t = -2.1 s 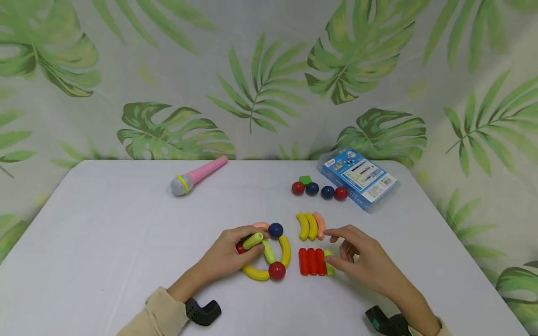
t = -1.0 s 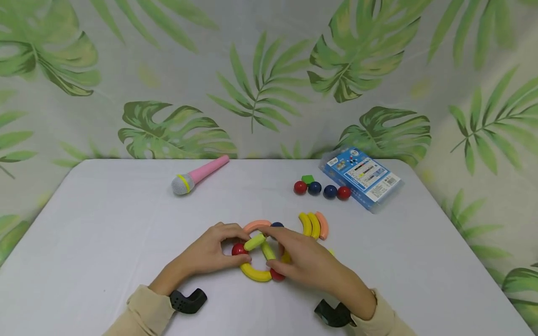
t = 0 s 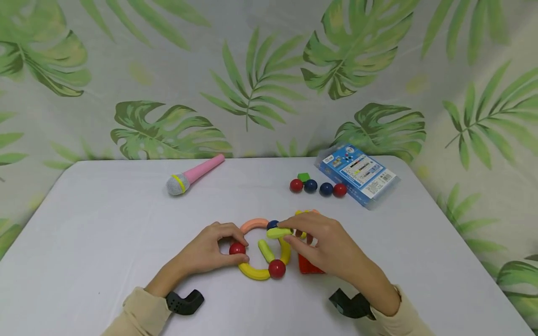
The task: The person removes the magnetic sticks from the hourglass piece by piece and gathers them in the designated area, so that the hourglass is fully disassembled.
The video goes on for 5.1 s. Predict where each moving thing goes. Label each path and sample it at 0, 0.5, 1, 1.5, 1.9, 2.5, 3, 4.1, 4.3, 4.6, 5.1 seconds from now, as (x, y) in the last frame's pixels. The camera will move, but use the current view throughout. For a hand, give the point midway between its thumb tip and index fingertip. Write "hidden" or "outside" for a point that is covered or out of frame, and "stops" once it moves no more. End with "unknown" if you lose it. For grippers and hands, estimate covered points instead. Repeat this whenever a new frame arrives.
light green straight stick: (279, 232) (311, 231) (333, 243) (339, 246) (339, 257) stops
light green straight stick: (266, 251) (266, 251) (266, 251) (266, 251) (266, 251) (266, 251) (266, 251) (269, 244) (283, 239) (300, 236) (330, 239)
right hand: (285, 234) (320, 229) (336, 235) (339, 238) (338, 245) (336, 242) (273, 248) (269, 244) (283, 239) (301, 237) (332, 236)

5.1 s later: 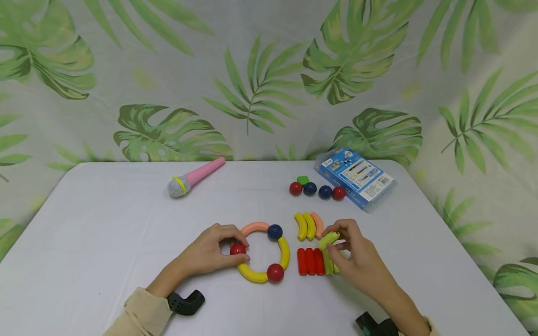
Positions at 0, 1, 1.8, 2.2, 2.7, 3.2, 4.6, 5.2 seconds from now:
light green straight stick: (329, 240) (348, 248) (346, 261) stops
red magnetic ball: (275, 273) (275, 273) (275, 273) (275, 273) (275, 273) (271, 270) (280, 270) (280, 251)
left hand: (253, 253) (253, 253) (253, 253) (253, 253) (253, 249) (252, 239) stops
right hand: (331, 237) (348, 241) (343, 251) (343, 248) (312, 243) (271, 273) (278, 273) (281, 252)

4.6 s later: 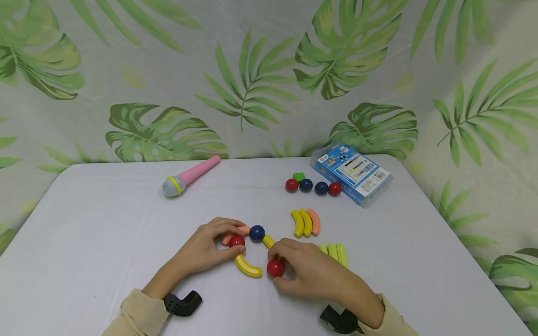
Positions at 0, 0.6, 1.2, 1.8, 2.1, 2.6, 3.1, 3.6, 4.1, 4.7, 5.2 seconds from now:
red magnetic ball: (276, 268) (274, 249) (273, 186) (275, 186) (279, 195) (279, 195) (279, 195) (287, 191) stops
yellow curved stick: (271, 245) (271, 245) (271, 245) (271, 245) (271, 245) (271, 245) (271, 245) (271, 245) (271, 245) (265, 257) (278, 244)
right hand: (275, 271) (277, 250) (278, 189) (278, 184) (278, 199) (277, 237) (286, 221) (286, 213) (268, 234) (266, 247) (277, 244)

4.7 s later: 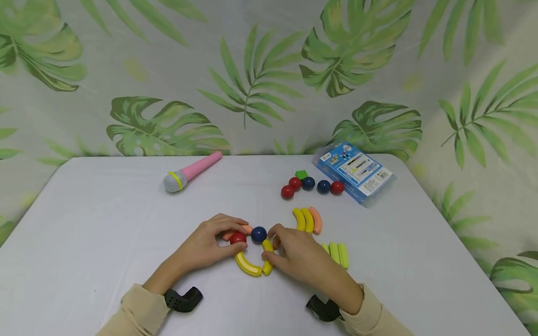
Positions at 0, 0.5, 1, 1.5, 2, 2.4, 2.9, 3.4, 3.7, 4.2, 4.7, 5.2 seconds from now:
yellow curved stick: (269, 257) (280, 243) (325, 214) (324, 218) stops
dark blue magnetic ball: (259, 234) (259, 234) (259, 234) (259, 234) (259, 234) (259, 234) (259, 234) (261, 248) (261, 251) (263, 260) (298, 209) (305, 192)
peach curved stick: (243, 229) (243, 229) (243, 229) (243, 229) (243, 229) (243, 229) (249, 232) (250, 233) stops
right hand: (268, 245) (279, 242) (325, 208) (326, 213) (325, 218) (325, 214) (272, 239) (261, 250) (259, 251) (259, 260) (295, 210) (304, 194)

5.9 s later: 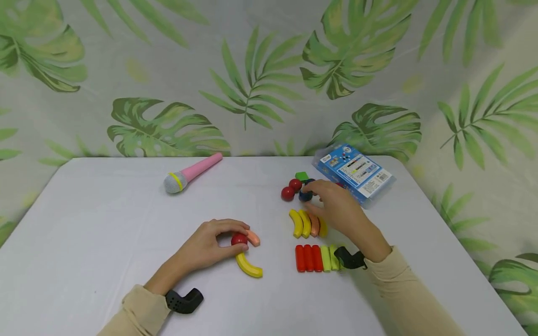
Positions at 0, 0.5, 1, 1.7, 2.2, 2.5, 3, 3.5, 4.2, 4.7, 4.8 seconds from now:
peach curved stick: (252, 237) (253, 234) (254, 241) (259, 245) (280, 233) (321, 225) (332, 224) stops
right hand: (306, 200) (266, 243) (260, 251) (260, 256) (278, 237) (316, 225) (329, 223) (327, 222) (329, 219) (281, 245) (267, 261)

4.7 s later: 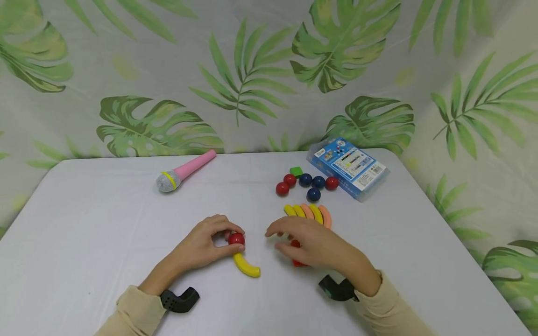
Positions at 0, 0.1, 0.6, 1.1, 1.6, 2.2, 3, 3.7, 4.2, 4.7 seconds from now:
yellow curved stick: (245, 267) (245, 267) (245, 264) (250, 272) (265, 255) (263, 253) (293, 219) (340, 201) (339, 211) (335, 216)
right hand: (276, 241) (262, 257) (251, 269) (254, 272) (265, 254) (268, 257) (298, 220) (336, 199) (338, 209) (333, 209)

